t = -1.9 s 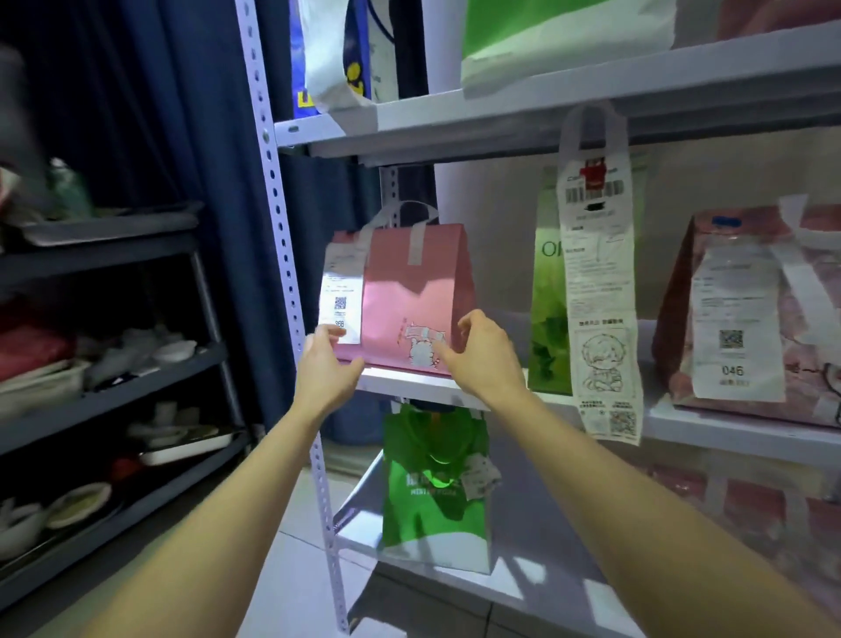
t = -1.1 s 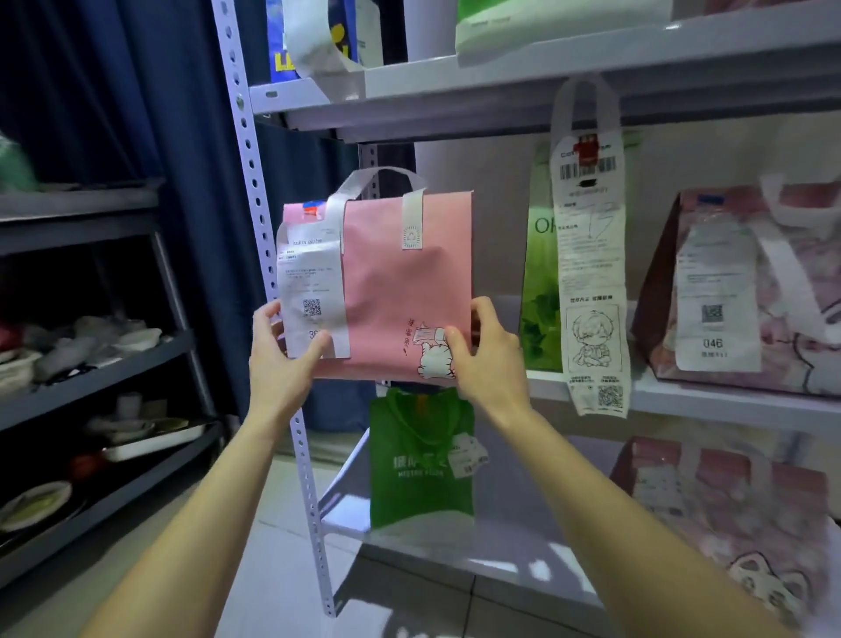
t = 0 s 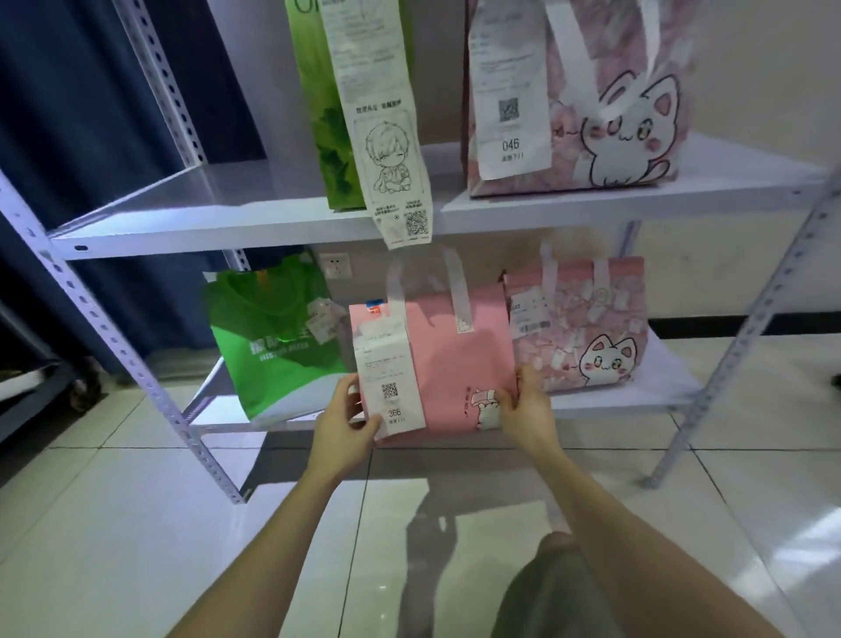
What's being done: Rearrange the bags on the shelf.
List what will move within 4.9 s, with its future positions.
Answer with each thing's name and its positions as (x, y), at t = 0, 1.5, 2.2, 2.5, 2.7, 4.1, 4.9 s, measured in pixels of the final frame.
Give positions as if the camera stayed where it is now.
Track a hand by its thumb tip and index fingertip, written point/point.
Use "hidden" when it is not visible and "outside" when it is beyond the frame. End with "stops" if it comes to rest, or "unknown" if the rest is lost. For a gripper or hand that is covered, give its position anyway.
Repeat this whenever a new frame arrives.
plain pink bag with receipt 366: (434, 364) (455, 370) (455, 370) (455, 370) (455, 370) (455, 370) (433, 372)
large pink cat bag with receipt 046: (578, 85) (563, 89) outside outside outside (182, 133) (182, 133)
left hand: (370, 424)/(370, 383) (509, 168)/(467, 116) outside outside (9, 83)/outside (294, 335)/(286, 331) (361, 372)/(363, 376)
right hand: (503, 394)/(508, 383) (591, 148)/(663, 122) outside outside (146, 48)/outside (383, 334)/(384, 312) (484, 375)/(506, 351)

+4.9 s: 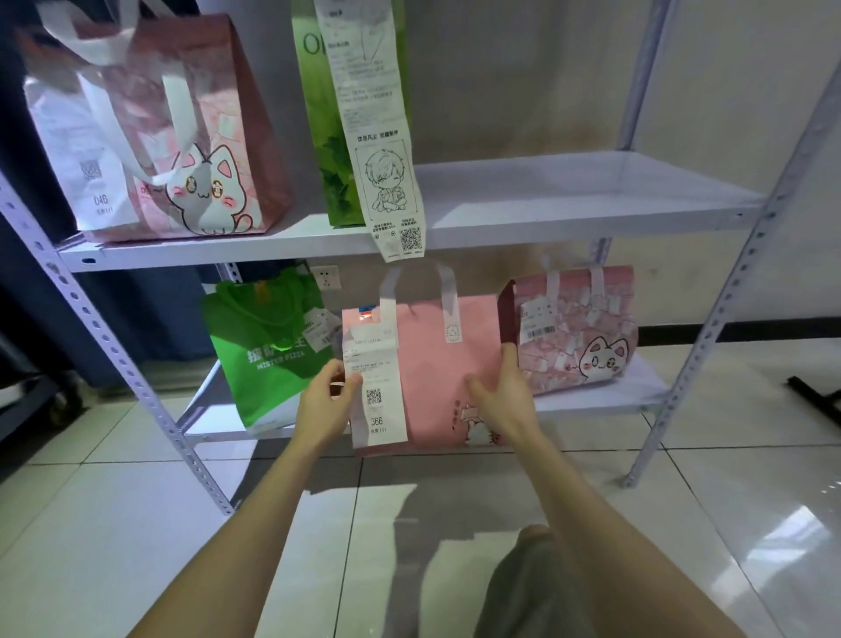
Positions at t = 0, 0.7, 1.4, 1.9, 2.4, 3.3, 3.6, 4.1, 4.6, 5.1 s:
plain pink bag with receipt 366: (424, 375) (629, 274) (561, 124) (560, 124) (580, 128) stops
small pink cat bag with short label: (573, 329) (573, 329) (573, 329) (573, 329) (573, 329) (514, 331) (464, 346) (440, 350) stops
green Mister Pizza bag: (272, 349) (272, 349) (272, 349) (272, 349) (272, 349) (272, 349) (272, 349) (272, 349) (265, 353) (261, 397)
left hand: (356, 377)/(357, 381) (533, 250)/(526, 256) (502, 200)/(479, 138) (516, 203)/(481, 137) (466, 247)/(460, 213) (470, 370)/(460, 344) (422, 382)/(412, 356) (298, 391)/(294, 375) (231, 386)/(237, 368) (152, 355)/(162, 355)
right hand: (471, 377)/(491, 355) (720, 251)/(797, 221) (618, 175)/(652, 156) (602, 183)/(673, 140) (635, 238)/(666, 222) (537, 365)/(561, 361) (498, 387)/(520, 379) (391, 372)/(395, 371) (323, 377)/(327, 379) (346, 391)/(346, 384)

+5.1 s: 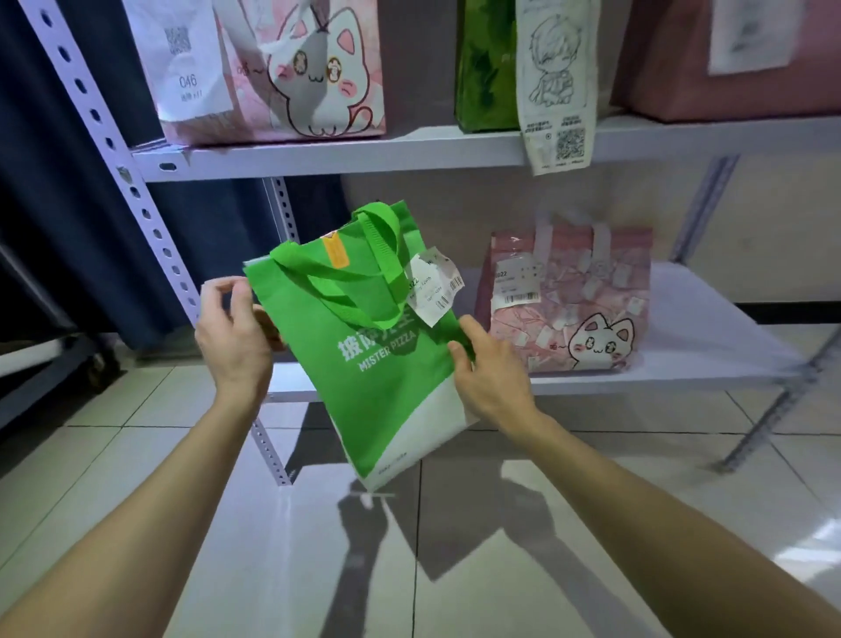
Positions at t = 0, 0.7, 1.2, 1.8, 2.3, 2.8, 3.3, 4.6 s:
small pink cat bag with short label: (568, 300) (568, 300) (547, 309) (366, 308) (361, 312) (348, 311) stops
green Mister Pizza bag: (368, 342) (678, 357) (706, 349) (497, 316) (528, 310) (532, 269) (518, 292) (529, 294)
left hand: (241, 287)/(252, 288) (489, 335)/(490, 326) (486, 342)/(481, 320) (308, 362)/(321, 347) (357, 313)/(351, 304) (485, 338)/(482, 308) (468, 362)/(467, 329) (313, 372)/(280, 346)
right hand: (452, 344)/(454, 336) (788, 371)/(783, 365) (812, 374)/(806, 369) (575, 320)/(569, 308) (602, 325)/(598, 317) (591, 320)/(587, 305) (579, 368)/(567, 342) (386, 362)/(422, 334)

